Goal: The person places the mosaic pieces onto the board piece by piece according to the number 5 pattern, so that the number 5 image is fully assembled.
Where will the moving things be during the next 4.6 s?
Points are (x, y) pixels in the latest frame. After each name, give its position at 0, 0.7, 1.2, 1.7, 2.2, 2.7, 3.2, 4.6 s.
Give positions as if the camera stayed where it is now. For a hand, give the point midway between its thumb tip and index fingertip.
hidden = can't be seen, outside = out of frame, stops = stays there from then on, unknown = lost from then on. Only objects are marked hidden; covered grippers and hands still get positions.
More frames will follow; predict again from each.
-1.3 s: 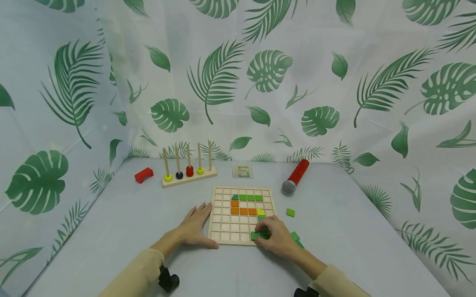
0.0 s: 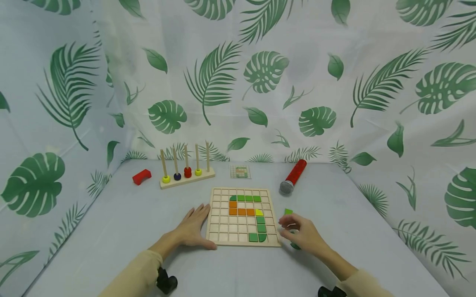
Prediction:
dark green square tile: (292, 236) (292, 236) (292, 236) (289, 236) (277, 224) (252, 228) (241, 232) (244, 237)
right hand: (287, 226) (309, 241) (303, 232) (297, 233) (286, 223) (260, 226) (249, 231) (251, 236)

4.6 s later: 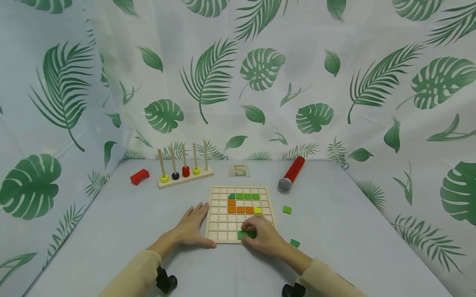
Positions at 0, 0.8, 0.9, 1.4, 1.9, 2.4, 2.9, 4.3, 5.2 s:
dark green quarter-circle tile: (295, 243) (295, 243) (295, 243) (294, 242) (290, 240) (257, 229) (237, 230) (233, 235) (233, 235)
right hand: (249, 233) (293, 236) (296, 238) (299, 241) (296, 238) (264, 228) (242, 230) (259, 216) (298, 213)

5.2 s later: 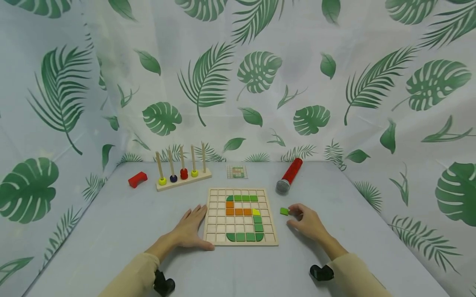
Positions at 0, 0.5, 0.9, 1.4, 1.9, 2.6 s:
light green square tile: (284, 211) (283, 213) (282, 214) (276, 210) (253, 214) (229, 226)
right hand: (296, 214) (293, 212) (292, 212) (286, 209) (262, 213) (239, 224)

